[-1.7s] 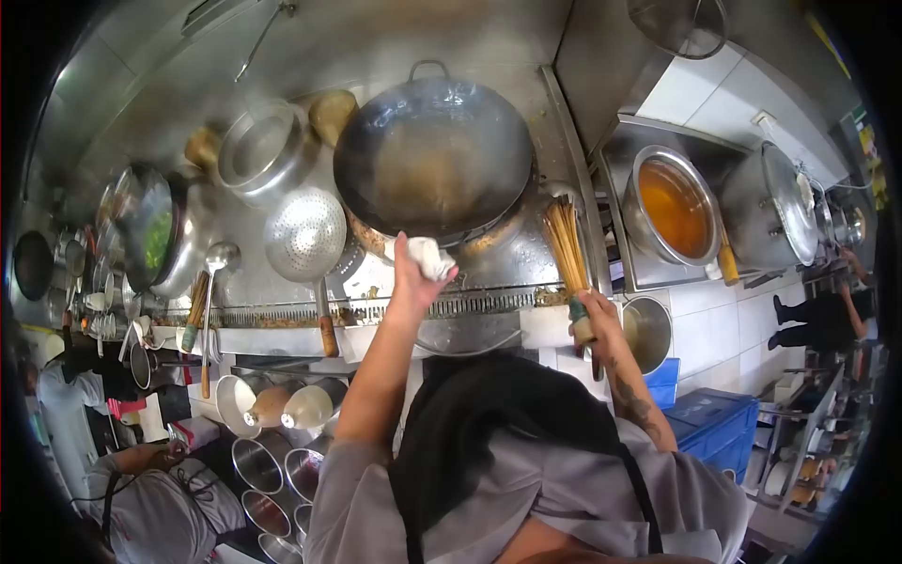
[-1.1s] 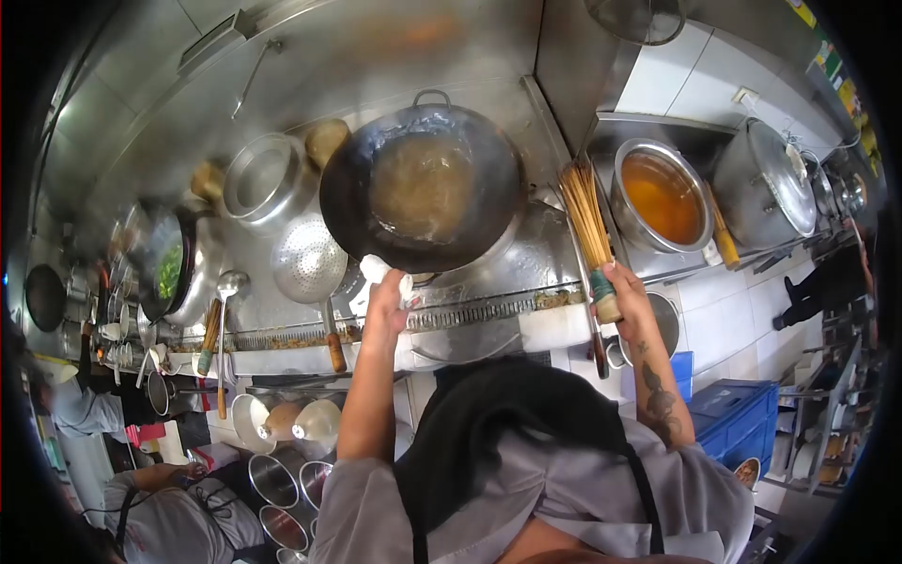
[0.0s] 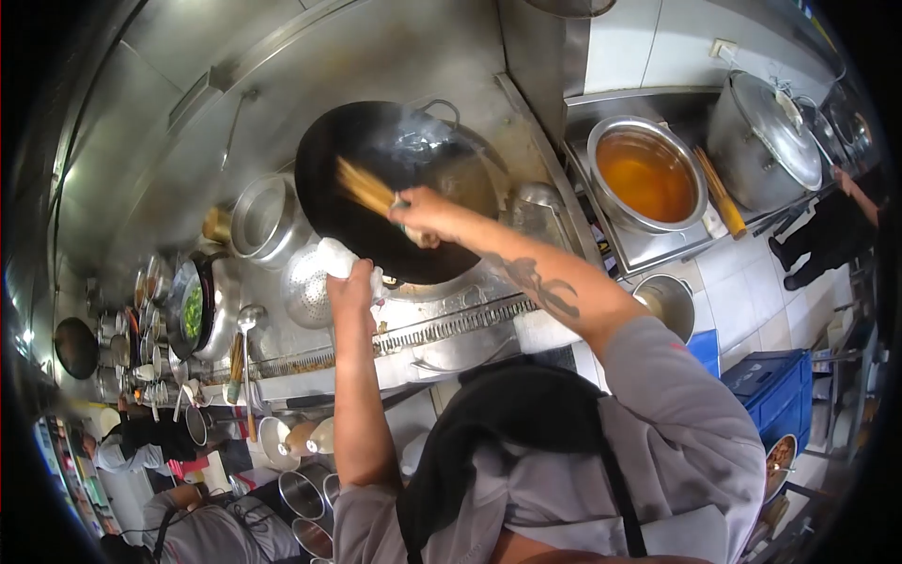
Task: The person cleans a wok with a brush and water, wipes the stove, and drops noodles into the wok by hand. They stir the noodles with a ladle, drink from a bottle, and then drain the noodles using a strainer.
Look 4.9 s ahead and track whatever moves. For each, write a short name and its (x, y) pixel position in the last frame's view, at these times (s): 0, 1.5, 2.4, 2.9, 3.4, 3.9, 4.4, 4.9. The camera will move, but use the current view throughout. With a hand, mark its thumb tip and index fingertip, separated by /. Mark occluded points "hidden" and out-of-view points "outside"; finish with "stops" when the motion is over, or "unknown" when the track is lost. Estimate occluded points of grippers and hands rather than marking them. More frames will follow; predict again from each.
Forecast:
black wok: (395, 190) (404, 210) (398, 195) stops
bamboo wok brush: (383, 199) (540, 199) (533, 289) stops
small white cloth: (342, 264) (363, 309) (383, 338) (393, 370) (418, 360) (418, 357) (412, 359) (395, 368)
steel ladle with wooden handle: (561, 240) (561, 240) (561, 240) (554, 256) (541, 208) (280, 193) (245, 245) (263, 211)
left hand: (367, 262)/(363, 257) (368, 296)/(372, 295) (372, 341)/(367, 329) (390, 376)/(363, 359) (391, 376)/(360, 359) (376, 381)/(340, 360) (350, 387)/(321, 369) (379, 346)/(356, 321)
right hand: (388, 215)/(393, 216) (560, 226)/(558, 221) (552, 308)/(566, 292) (579, 318)/(590, 301) (580, 280)/(586, 272) (310, 220)/(312, 215) (250, 249)/(250, 252) (272, 201)/(269, 212)

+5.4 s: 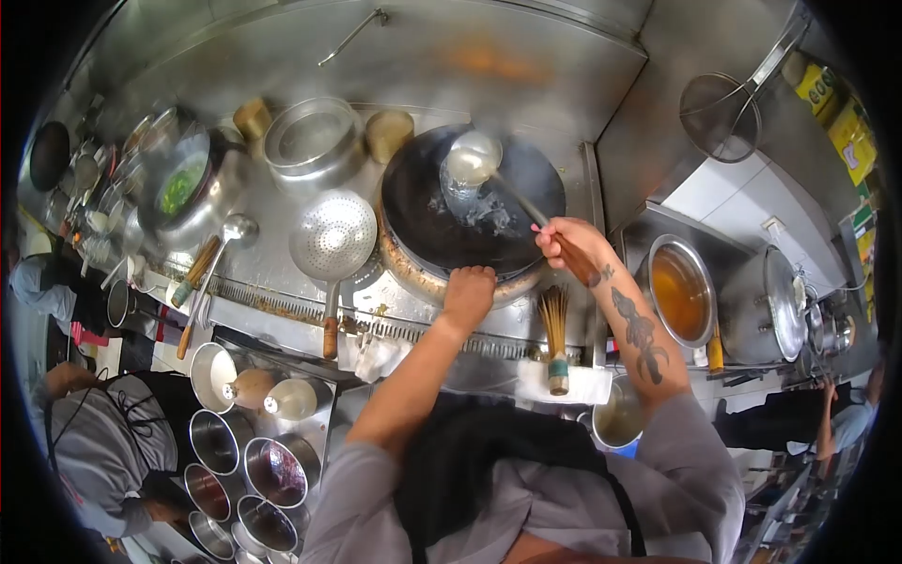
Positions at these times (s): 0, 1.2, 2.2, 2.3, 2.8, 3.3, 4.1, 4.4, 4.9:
steel ladle with wooden handle: (521, 202) (305, 156) (513, 200) (531, 191) (604, 264) (583, 321) (586, 354) (586, 354) hidden
large white towel: hidden hidden hidden hidden hidden hidden (471, 444) (441, 451) (437, 504)
left hand: (494, 279)/(488, 282) (334, 353)/(321, 331) (497, 278)/(487, 284) (498, 282)/(488, 288) (498, 281)/(488, 283) (412, 392)/(415, 388) (468, 421)/(479, 420) (450, 443)/(452, 439) outside
right hand: (544, 230)/(539, 231) (306, 155)/(310, 152) (538, 221)/(528, 225) (551, 238)/(548, 235) (596, 342)/(610, 317) (572, 387)/(589, 369) (474, 413)/(460, 427) (467, 431)/(459, 434) (450, 480)/(446, 473)

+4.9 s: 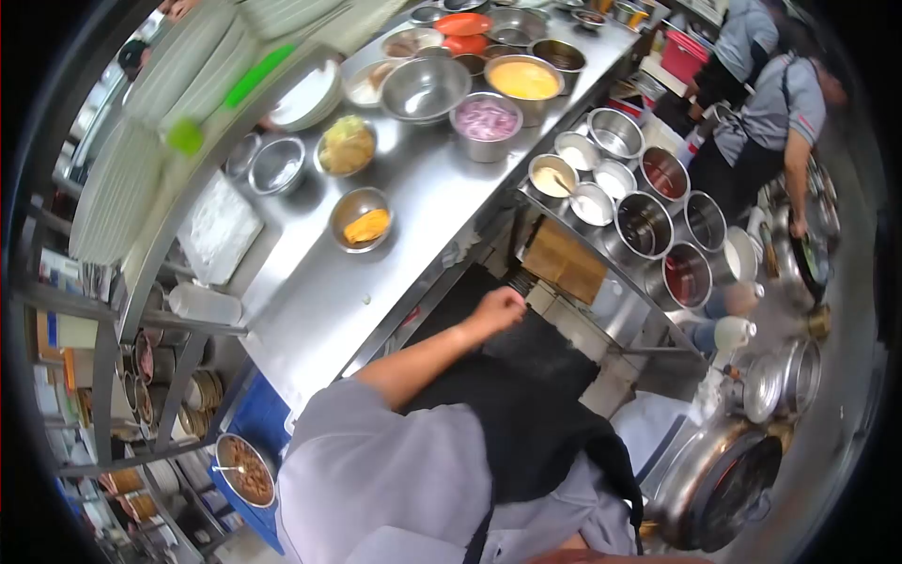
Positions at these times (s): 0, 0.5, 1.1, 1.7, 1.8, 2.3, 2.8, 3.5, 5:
small steel bowl: (362, 220) (364, 219) (564, 265) (622, 302) (622, 301) (634, 316) (634, 318) (640, 328) (644, 333)
bunch of yellow noodles: (366, 226) (367, 225) (569, 258) (618, 305) (620, 307) (637, 317) (632, 322) (632, 327) (645, 337)
left hand: (521, 307)/(522, 306) (351, 241)/(352, 248) (537, 278)/(535, 279) (599, 310)/(595, 311) (599, 308)/(595, 311) (609, 318)/(605, 319) (610, 320)/(607, 321) (616, 332)/(611, 331) (621, 333)/(619, 333)
right hand: (590, 413)/(593, 410) (557, 371)/(560, 370) (579, 275)/(586, 262) (630, 322)/(643, 301) (631, 329)/(646, 306) (652, 327)/(666, 310) (651, 329)/(661, 317) (648, 342)/(656, 326) (656, 351)/(664, 344)

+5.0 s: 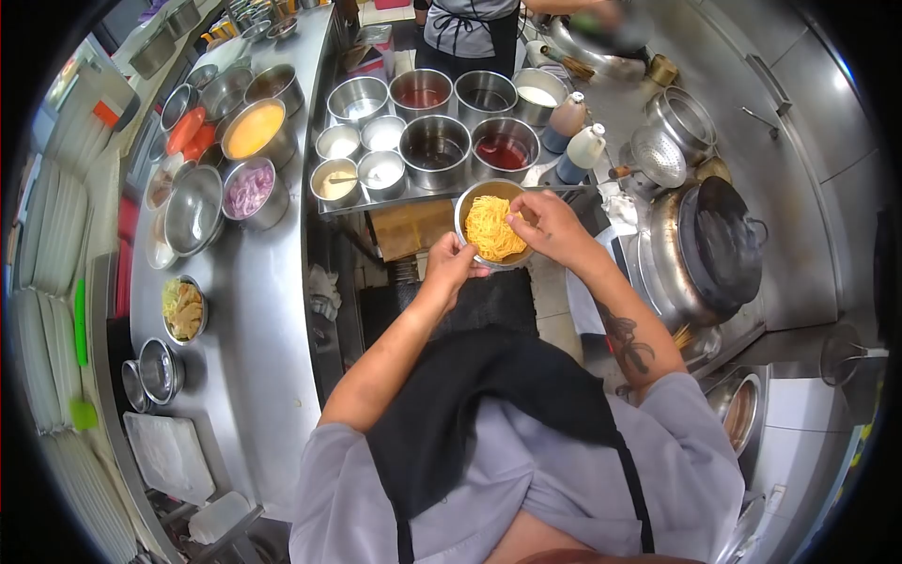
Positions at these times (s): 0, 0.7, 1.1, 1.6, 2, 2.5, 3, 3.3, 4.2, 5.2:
small steel bowl: (496, 223) (507, 220) (511, 221) (516, 224) (516, 219) (519, 223) (534, 223) (567, 223) (686, 236) (718, 207)
bunch of yellow noodles: (495, 227) (508, 221) (508, 224) (519, 223) (515, 219) (522, 219) (535, 225) (557, 224) (702, 233) (745, 184)
left hand: (476, 242)/(475, 244) (487, 241)/(485, 242) (489, 241)/(488, 243) (492, 240)/(490, 243) (494, 238)/(492, 241) (495, 238)/(493, 239) (510, 239)/(508, 241) (545, 237)/(542, 239) (671, 236)/(669, 237) (705, 202)/(703, 202)
right hand: (512, 228)/(515, 216) (533, 218)/(533, 200) (532, 231)/(528, 203) (545, 205)/(545, 191) (537, 233)/(534, 198) (548, 209)/(546, 193) (549, 220)/(550, 199) (566, 235)/(569, 213) (711, 232)/(713, 221) (753, 194)/(757, 192)

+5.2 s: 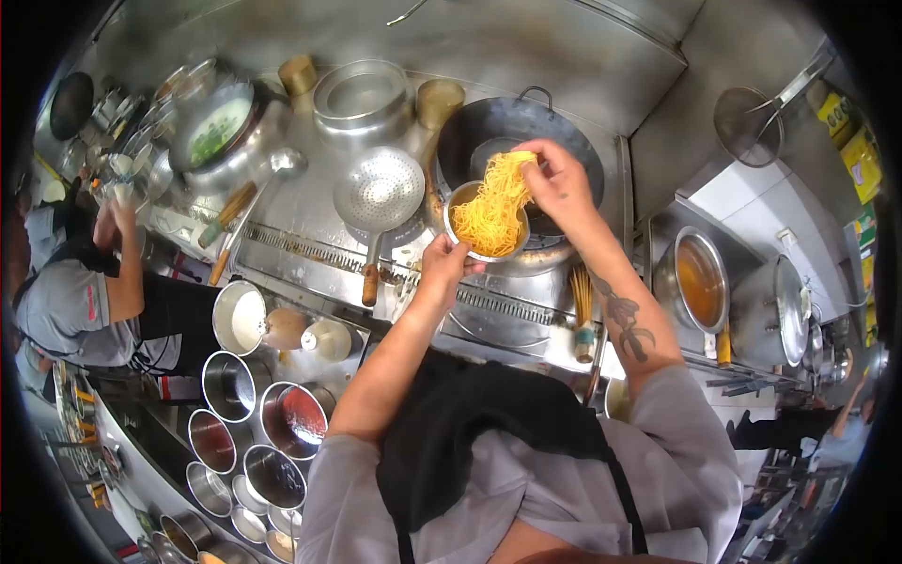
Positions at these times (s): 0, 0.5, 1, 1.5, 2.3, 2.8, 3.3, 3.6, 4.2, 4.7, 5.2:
small steel bowl: (486, 221) (516, 201) (533, 208) (530, 207) (527, 183) (484, 170) (494, 140) (524, 132) (457, 184) (347, 379) outside
bunch of yellow noodles: (493, 209) (499, 203) (519, 200) (519, 190) (519, 174) (544, 98) (519, 183) stops
left hand: (468, 241)/(466, 243) (496, 221)/(496, 220) (508, 223)/(508, 223) (508, 220)/(505, 223) (505, 203)/(500, 207) (474, 187)/(465, 194) (480, 165)/(469, 170) (507, 161)/(497, 169) (448, 217)/(440, 226) (363, 417)/(366, 425) outside
right hand: (513, 176)/(515, 161) (537, 196)/(536, 158) (564, 160)/(562, 147) (560, 169)/(560, 148) (553, 154)/(555, 129) (589, 47)/(596, 36) (567, 99)/(567, 82) (535, 139)/(533, 129) (568, 145)/(569, 139) (526, 177)/(521, 154) (396, 331)/(381, 311)

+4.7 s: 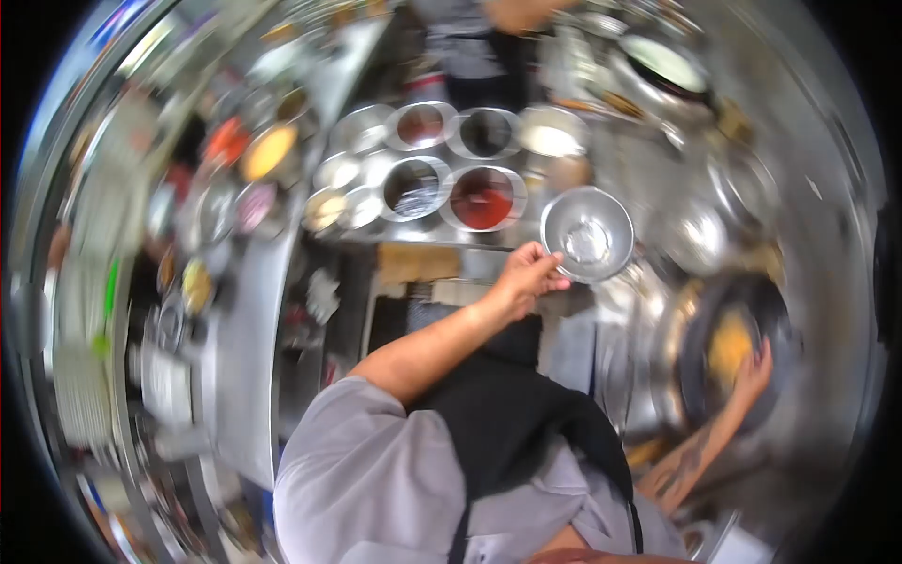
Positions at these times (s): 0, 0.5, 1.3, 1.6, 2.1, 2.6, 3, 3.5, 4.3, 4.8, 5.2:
steel ladle with wooden handle: (640, 484) (640, 484) (640, 484) (640, 484) (640, 484) (640, 484) (640, 484) (640, 484) (640, 484) (631, 486) (683, 499)
large white towel: (571, 352) (571, 352) (571, 352) (571, 352) (571, 352) (571, 352) (571, 352) (563, 390) (552, 381) (571, 369) hidden
small steel bowl: (586, 234) (251, 333) (194, 361) (194, 361) (194, 361) (194, 361) (194, 361) (194, 361) hidden hidden hidden
left hand: (558, 255)/(548, 260) (247, 356)/(250, 356) (257, 390)/(234, 390) (271, 385)/(246, 377) (313, 352)/(308, 343) (399, 339)/(391, 314) (463, 371)/(468, 326) (534, 394)/(540, 388) (566, 393)/(569, 395) (542, 355)/(537, 359) (500, 303)/(499, 299)
right hand: (750, 352)/(766, 338) (639, 269)/(653, 251) (511, 254)/(521, 233) (535, 274)/(543, 253) (581, 313)/(591, 297) (560, 392)/(561, 391) (573, 402)/(567, 402) (558, 435)/(562, 428) (547, 404)/(552, 395) (571, 483)/(581, 489) (611, 507)/(617, 506)

